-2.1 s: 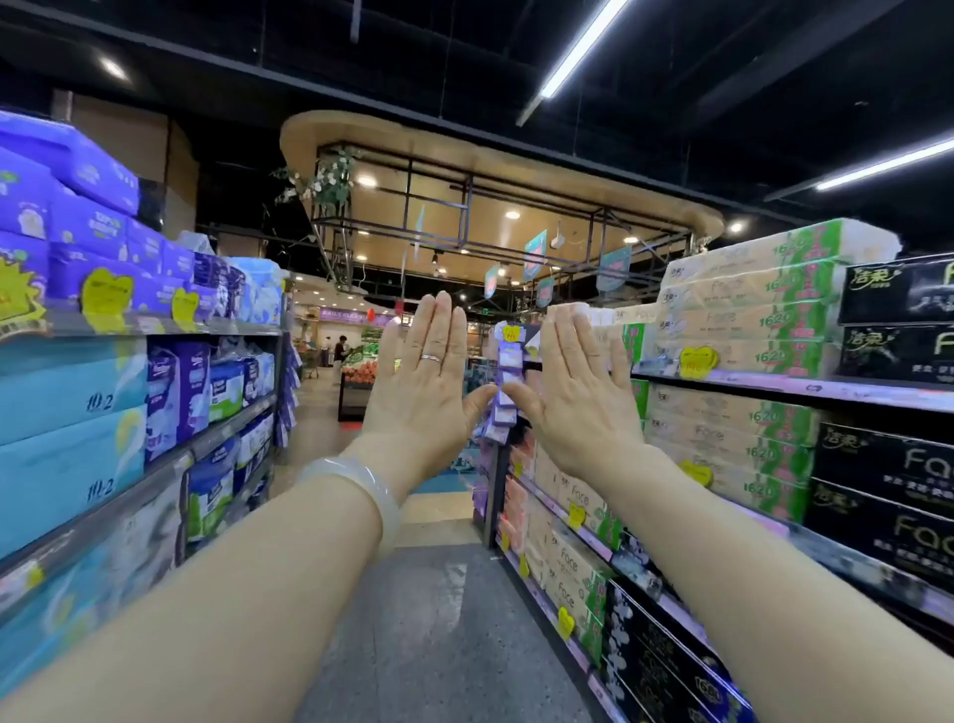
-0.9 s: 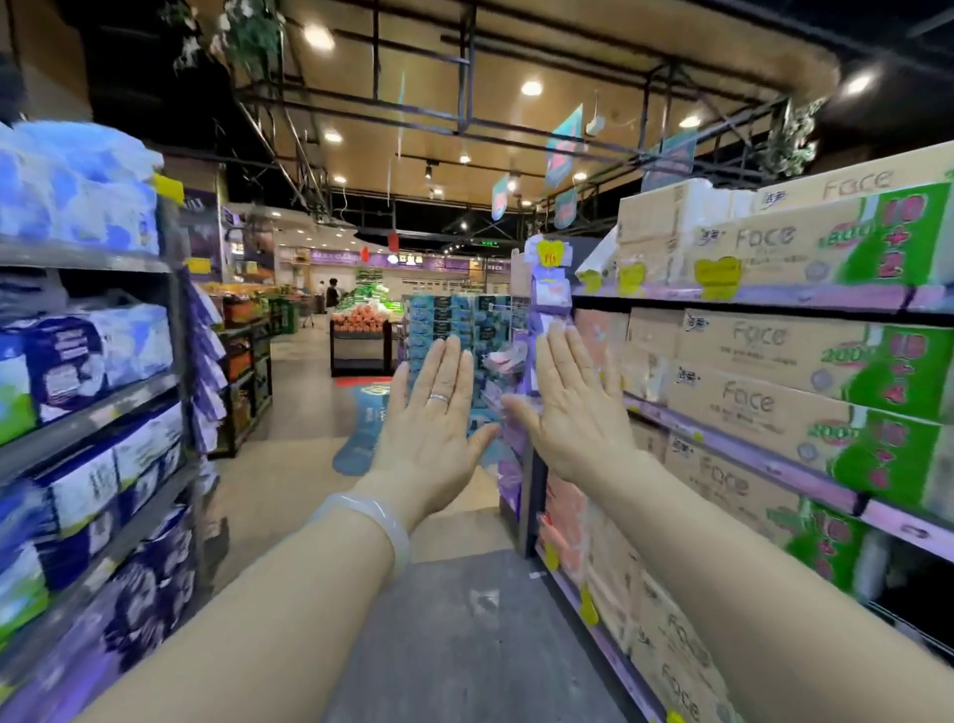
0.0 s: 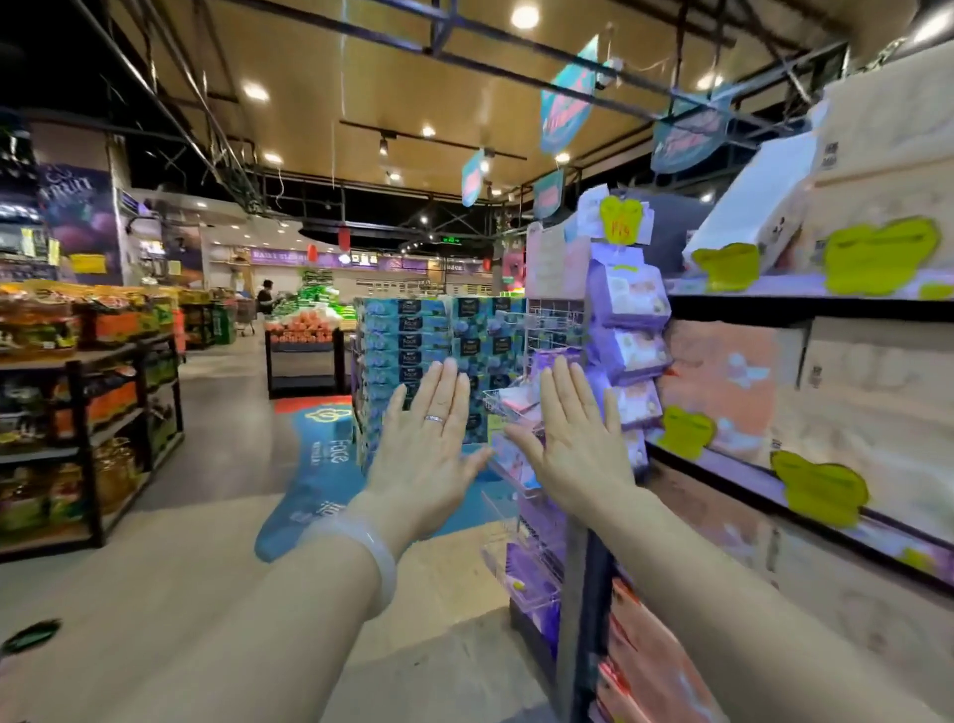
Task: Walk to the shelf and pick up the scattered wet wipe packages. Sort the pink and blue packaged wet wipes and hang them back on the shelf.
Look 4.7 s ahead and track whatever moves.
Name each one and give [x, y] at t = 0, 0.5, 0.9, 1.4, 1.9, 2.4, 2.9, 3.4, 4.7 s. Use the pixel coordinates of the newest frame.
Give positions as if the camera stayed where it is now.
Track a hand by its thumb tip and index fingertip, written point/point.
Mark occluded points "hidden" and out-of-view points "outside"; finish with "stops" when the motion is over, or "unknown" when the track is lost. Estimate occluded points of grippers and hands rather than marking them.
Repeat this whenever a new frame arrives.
pink and blue 99.9% wipe pack: hidden hidden [516, 389] [516, 389] [511, 394] [530, 366] [531, 380] stops
green and white wipe pack: hidden hidden hidden hidden hidden [485, 363] [492, 366] [495, 361] [481, 343]
left hand: [490, 441]/[461, 371] [451, 377]/[437, 346] [473, 374]/[469, 354] [495, 376]/[498, 363] [508, 388]/[519, 381] [513, 379]/[523, 379] [519, 386]/[514, 384] [515, 379]/[515, 382] [527, 369]/[529, 369]
right hand: [506, 424]/[546, 362] [456, 371]/[477, 348] [472, 366]/[499, 358] [512, 377]/[532, 368] [521, 378]/[521, 383] [542, 352]/[535, 355] [547, 361]/[541, 365] [543, 357]/[536, 361] [523, 392]/[550, 383]

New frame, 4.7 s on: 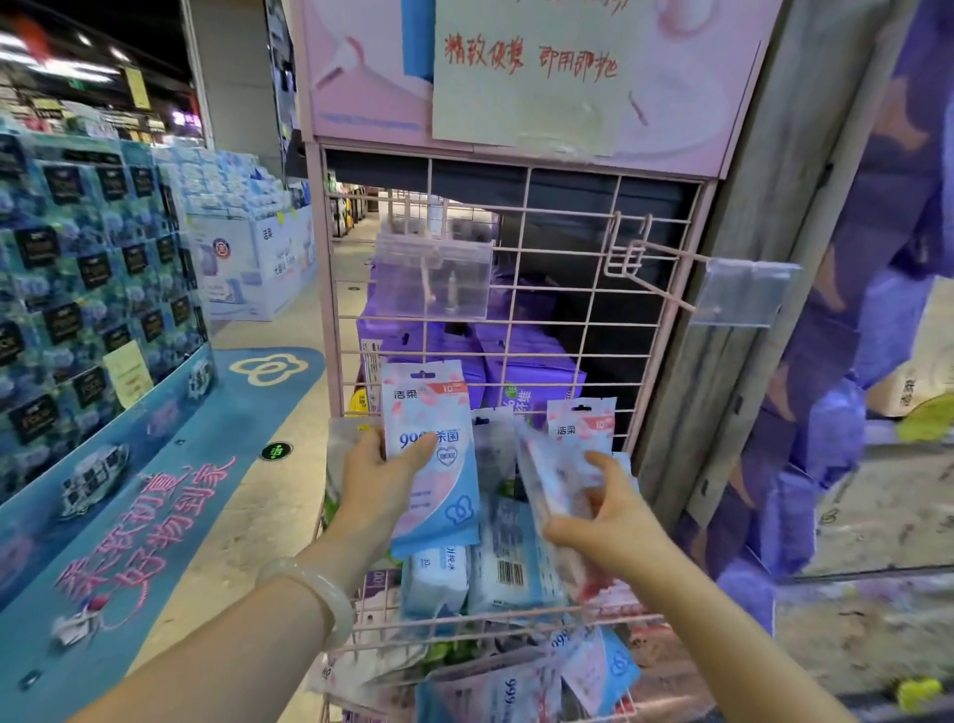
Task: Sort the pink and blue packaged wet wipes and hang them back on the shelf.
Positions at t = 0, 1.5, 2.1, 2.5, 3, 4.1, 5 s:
pink and blue 99.9% wipe pack: [431, 456] [495, 463] [488, 452] [577, 465] [594, 501] stops
green and white wipe pack: [495, 447] hidden hidden [479, 443] [481, 455] [372, 517] [357, 481]
bunch of pale blue and pink wipe packs: [563, 507] [563, 451] [616, 449] [635, 470] [615, 492] [511, 451] [507, 423]
left hand: [432, 434]/[422, 426] [480, 434]/[477, 438] [463, 422]/[464, 424] [514, 451]/[507, 445] [479, 449]/[450, 451] [343, 472]/[302, 423] [506, 434]/[481, 400]
right hand: [541, 522]/[577, 445] [528, 480]/[603, 385] [566, 469]/[657, 392] [587, 494]/[676, 418] [578, 518]/[659, 431] [467, 474]/[549, 395] [516, 439]/[531, 384]

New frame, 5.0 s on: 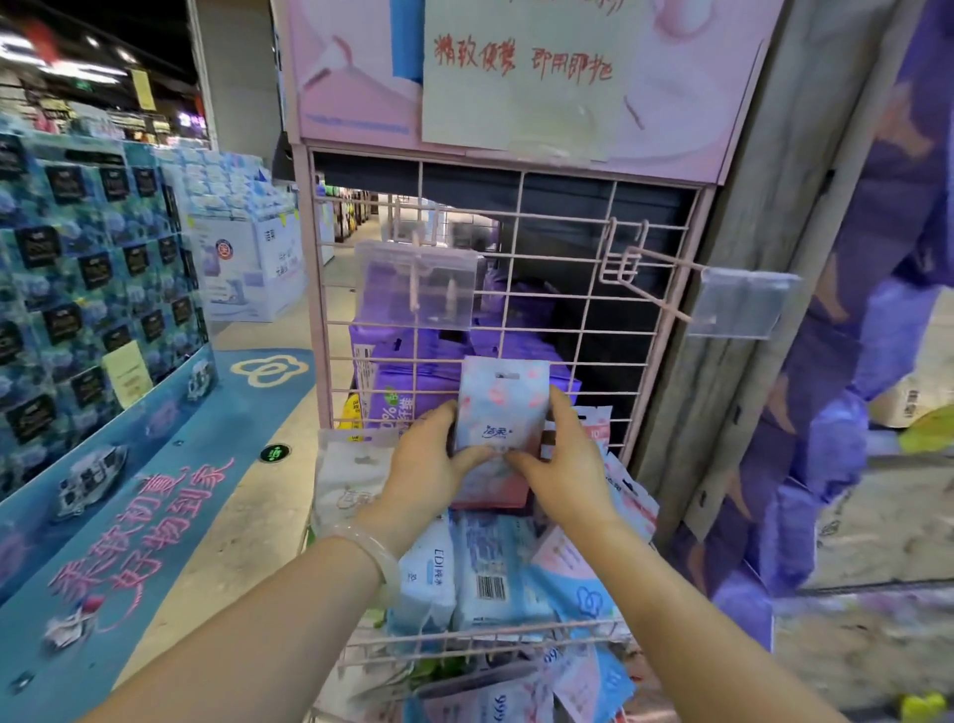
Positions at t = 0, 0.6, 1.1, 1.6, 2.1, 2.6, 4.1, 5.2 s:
pink and blue 99.9% wipe pack: [604, 537] [604, 537] [604, 537] [604, 537] [604, 537] [604, 537] [609, 507] [475, 432]
bunch of pale blue and pink wipe packs: [499, 432] [482, 444] [485, 454] [489, 449] [487, 449] [489, 448] [492, 477] [492, 477]
green and white wipe pack: [603, 594] [603, 594] [603, 594] [603, 594] [603, 594] [603, 594] [603, 594] [581, 547]
left hand: [497, 444]/[474, 408] [473, 454]/[442, 443] [461, 450]/[421, 430] [476, 428]/[446, 422] [472, 431]/[446, 434] [475, 436]/[449, 439] [546, 555]/[516, 522] [450, 429]/[453, 405]
right hand: [508, 449]/[524, 393] [491, 468]/[509, 424] [508, 496]/[527, 475] [499, 535]/[516, 517] [502, 608]/[491, 547] [515, 574]/[500, 567] [638, 469]/[649, 458] [570, 538]/[606, 541]

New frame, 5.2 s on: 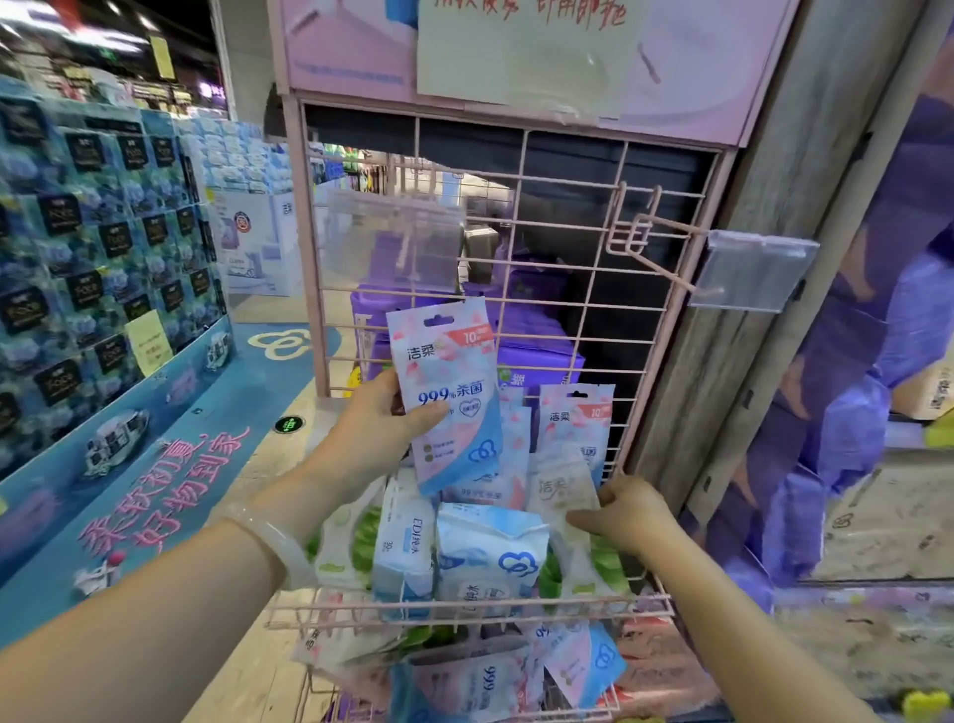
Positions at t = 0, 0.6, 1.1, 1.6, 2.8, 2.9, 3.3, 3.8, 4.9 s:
pink and blue 99.9% wipe pack: [447, 395] [334, 356] [309, 328] [372, 336] [588, 466] [576, 473] [575, 476] [594, 490] [603, 471]
bunch of pale blue and pink wipe packs: [504, 455] [504, 455] [504, 455] [504, 455] [504, 455] [504, 455] [489, 450] [488, 449] [489, 483]
green and white wipe pack: [574, 525] [489, 400] [319, 478] [314, 528] [331, 511] stops
left hand: [444, 401]/[447, 377] [330, 356]/[339, 334] [309, 341]/[317, 314] [371, 341]/[386, 320] [313, 462]/[317, 464] [317, 475]/[295, 449] [469, 450]/[454, 412] [469, 449]/[439, 436] [468, 569]/[455, 469]
right hand: [566, 516]/[602, 521] [545, 396]/[544, 411] [376, 464]/[387, 477] [393, 363]/[405, 331] [590, 475]/[595, 449] [578, 474]/[589, 460] [556, 474]/[572, 440] [580, 487]/[599, 440] [528, 562]/[528, 494]

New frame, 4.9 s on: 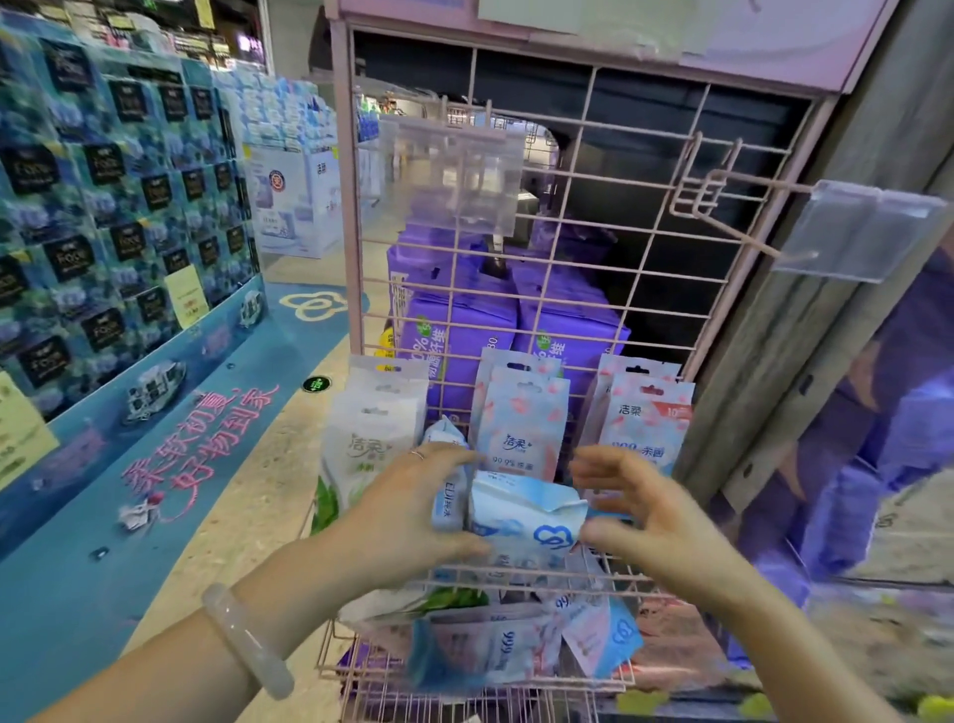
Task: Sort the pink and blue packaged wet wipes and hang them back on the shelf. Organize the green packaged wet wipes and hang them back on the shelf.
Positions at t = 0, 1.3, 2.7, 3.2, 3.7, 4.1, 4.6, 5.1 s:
blue and white EDI wipe pack: [525, 525] outside hidden hidden [521, 700] [521, 700] [520, 697] [543, 693]
pink and blue 99.9% wipe pack: [596, 629] [596, 629] [736, 521] [760, 452] [605, 468] [625, 469] stops
left hand: [498, 536]/[488, 435] outside unknown
right hand: [563, 534]/[565, 465] [638, 660]/[621, 671] [764, 560]/[740, 550] [770, 498]/[762, 487] [656, 481]/[660, 487] [670, 488]/[677, 495] [699, 484]/[716, 509] [574, 682]/[571, 663]

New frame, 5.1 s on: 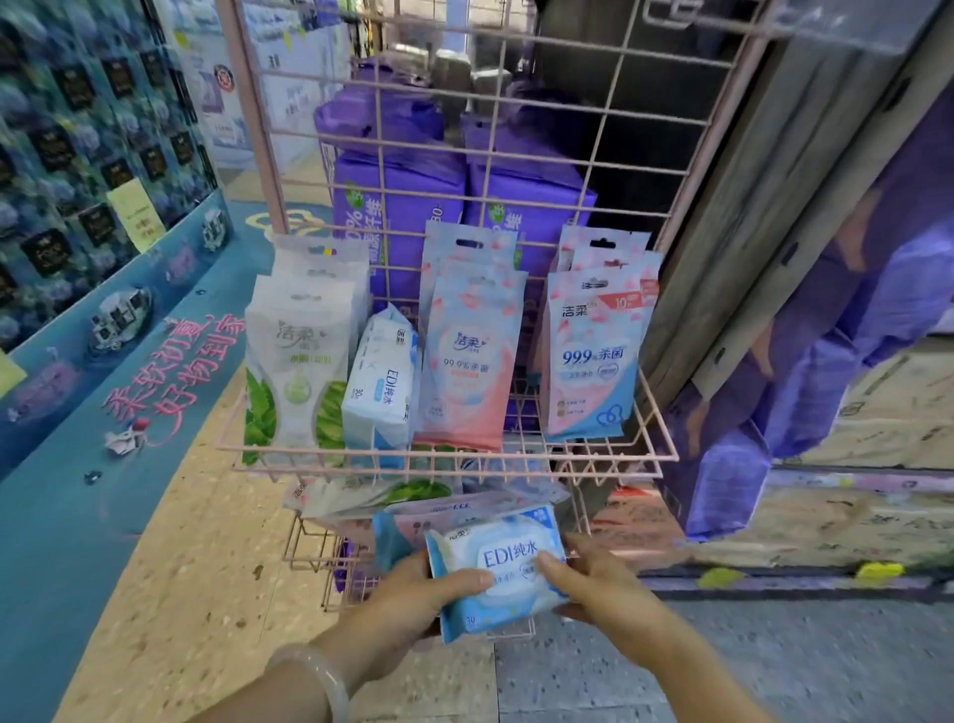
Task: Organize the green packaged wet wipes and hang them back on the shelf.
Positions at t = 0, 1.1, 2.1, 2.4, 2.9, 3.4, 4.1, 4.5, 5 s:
blue and white EDI wipe pack: [499, 569] [560, 492] [537, 509] stops
pink and blue 99.9% wipe pack: [447, 519] [438, 532] [468, 572] [554, 565] [591, 372] [607, 383] stops
green and white wipe pack: [380, 492] [380, 492] [380, 492] [380, 492] [380, 492] [380, 492] [375, 501] [365, 533] [221, 629]
left hand: [493, 577]/[488, 552] [410, 566]/[390, 537] [434, 584]/[431, 582] [520, 618]/[532, 582] [572, 375]/[545, 364] [570, 379]/[563, 330] [345, 513]/[359, 520] [365, 526]/[376, 528] [210, 655]/[232, 604]
right hand: [531, 559]/[532, 544] [563, 507]/[574, 502] [526, 562]/[522, 582] [580, 573]/[581, 527] [616, 354]/[623, 340] [725, 360]/[717, 346] [439, 471]/[440, 493] [395, 580]/[396, 590] [277, 630]/[268, 617]

